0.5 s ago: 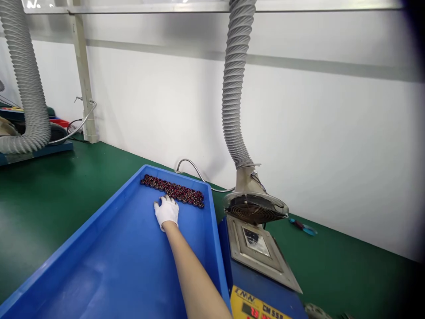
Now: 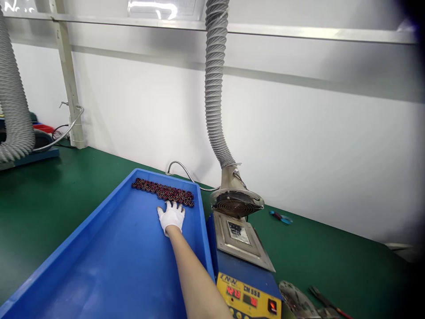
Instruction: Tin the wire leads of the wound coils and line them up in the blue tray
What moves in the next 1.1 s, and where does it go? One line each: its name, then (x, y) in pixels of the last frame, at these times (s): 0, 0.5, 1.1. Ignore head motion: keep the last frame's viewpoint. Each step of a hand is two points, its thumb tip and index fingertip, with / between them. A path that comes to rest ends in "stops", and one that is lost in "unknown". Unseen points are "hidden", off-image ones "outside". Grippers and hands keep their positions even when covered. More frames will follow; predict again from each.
right hand: (160, 207)/(167, 201) (154, 233)/(154, 232) outside

